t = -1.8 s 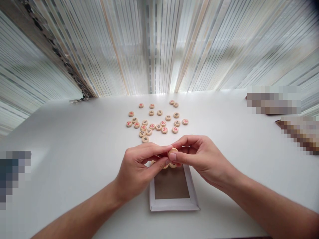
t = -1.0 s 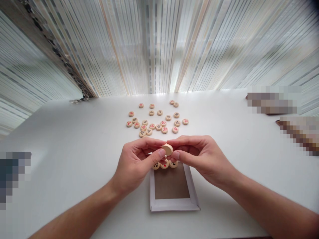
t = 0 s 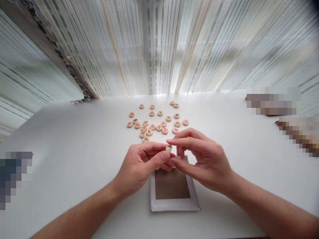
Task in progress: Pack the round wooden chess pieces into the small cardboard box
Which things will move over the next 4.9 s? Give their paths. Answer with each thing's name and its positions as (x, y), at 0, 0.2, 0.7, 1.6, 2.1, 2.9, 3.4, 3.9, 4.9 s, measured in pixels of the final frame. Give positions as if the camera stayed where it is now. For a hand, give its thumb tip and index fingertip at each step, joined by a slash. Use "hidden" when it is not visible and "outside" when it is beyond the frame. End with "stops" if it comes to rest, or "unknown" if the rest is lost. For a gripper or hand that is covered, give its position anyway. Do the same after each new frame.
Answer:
round wooden chess piece with red 相 character: (168, 149) (169, 153) (171, 153) (184, 166) (183, 163) stops
left hand: (172, 152)/(178, 151) (172, 152)/(180, 159) (165, 147)/(174, 153) (165, 153)/(169, 150) (165, 153)/(169, 150) (156, 143)/(160, 141) (130, 122)/(133, 120) (125, 123)/(129, 120) (133, 126)/(137, 125)
right hand: (172, 159)/(166, 144) (170, 159)/(165, 150) (173, 157)/(170, 153) (189, 170)/(185, 172) (187, 165)/(183, 166) (193, 148)/(192, 147) (187, 117)/(186, 119) (181, 124)/(180, 126) (176, 123)/(176, 127)

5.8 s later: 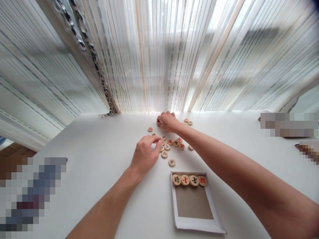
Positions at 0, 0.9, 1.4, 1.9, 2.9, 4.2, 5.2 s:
round wooden chess piece with red 相 character: (159, 123) (186, 158) (194, 161) (195, 163) (195, 163) (194, 159) (198, 166)
left hand: (158, 143)/(162, 141) (186, 155)/(188, 159) (189, 157)/(195, 162) (197, 167)/(195, 158) (198, 167)/(196, 160) (191, 162)/(188, 154) (193, 174)/(202, 161)
right hand: (157, 124)/(157, 119) (182, 160)/(183, 157) (191, 161)/(190, 163) (188, 169)/(191, 165) (189, 169)/(191, 165) (192, 157)/(186, 152) (190, 173)/(192, 168)

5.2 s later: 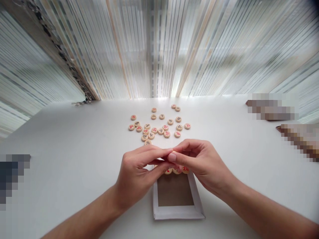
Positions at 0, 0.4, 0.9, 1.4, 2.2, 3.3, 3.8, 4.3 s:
round wooden chess piece with red 相 character: (171, 157) (169, 152) (174, 157) (175, 160) (170, 154) (168, 147) (169, 146) (166, 145)
left hand: (172, 164)/(181, 150) (171, 160)/(174, 147) (170, 161)/(181, 149) (173, 167)/(185, 154) (170, 155)/(174, 148) (168, 152)/(167, 142) (170, 151)/(169, 140) (169, 149)/(170, 140)
right hand: (167, 164)/(171, 158) (170, 150)/(166, 154) (166, 170)/(172, 158) (167, 171)/(175, 163) (167, 158)/(165, 156) (170, 150)/(169, 140) (171, 148)/(165, 139) (170, 151)/(162, 141)

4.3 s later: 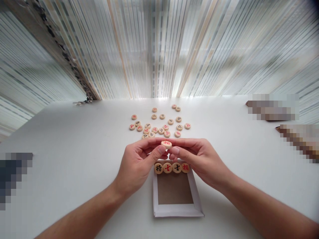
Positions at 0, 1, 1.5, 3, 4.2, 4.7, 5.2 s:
round wooden chess piece with red 相 character: (166, 144) (172, 157) (170, 151) (173, 156) (168, 149) (169, 154) (169, 152)
left hand: (169, 148)/(170, 139) (174, 161)/(180, 150) (177, 158)/(176, 145) (176, 165)/(181, 150) (167, 148)/(170, 136) (167, 150)/(168, 137) (170, 154)/(162, 135)
right hand: (170, 149)/(163, 140) (166, 164)/(174, 161) (170, 154)/(171, 158) (167, 160)/(177, 162) (170, 157)/(167, 148) (169, 160)/(164, 152) (169, 157)/(167, 148)

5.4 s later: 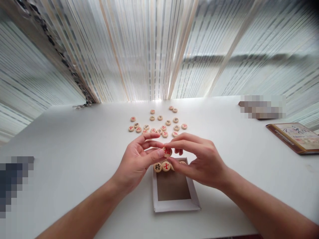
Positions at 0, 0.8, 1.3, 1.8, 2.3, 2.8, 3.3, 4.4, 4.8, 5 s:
round wooden chess piece with red 相 character: (167, 151) (186, 154) (185, 164) stops
round wooden chess piece with black 象 character: (136, 125) (136, 125) (136, 125) (136, 125) (136, 125) (136, 125) (136, 125) (135, 124) (162, 144) (167, 150)
left hand: (167, 150)/(159, 136) (160, 144)/(162, 141) (158, 142)/(161, 141) (157, 143)/(161, 141) (150, 138)/(155, 136) (134, 127)/(137, 128) (125, 125)/(128, 125) (137, 126)/(140, 122) (164, 148)/(167, 141) (169, 153)/(172, 149)
right hand: (169, 156)/(164, 150) (188, 158)/(186, 156) (188, 168)/(187, 169) (187, 168)/(185, 168) (189, 159)/(189, 157) (189, 139)/(192, 146) (186, 141)/(190, 148) (184, 142)/(187, 149) (176, 145)/(176, 152) (165, 151)/(170, 158)

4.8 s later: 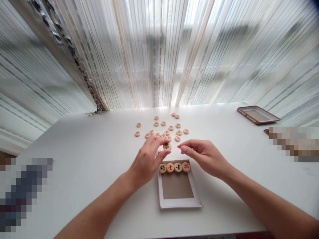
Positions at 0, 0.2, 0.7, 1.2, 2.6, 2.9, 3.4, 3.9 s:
round wooden chess piece with black 象 character: (167, 146) (171, 151) (176, 152) (176, 154) (176, 153) (177, 153) (180, 159) (177, 155)
left hand: (169, 150)/(171, 144) (173, 154)/(176, 151) (176, 152)/(178, 150) (179, 154)/(177, 153) (179, 156)/(178, 148) (180, 157)/(180, 148) (181, 165)/(187, 155) (180, 162)/(181, 149)
right hand: (179, 147)/(179, 154) (169, 152)/(174, 159) (175, 156)/(175, 155) (175, 160)/(173, 150) (177, 157)/(172, 147) (176, 161)/(171, 149) (175, 165)/(179, 162) (178, 156)/(176, 160)

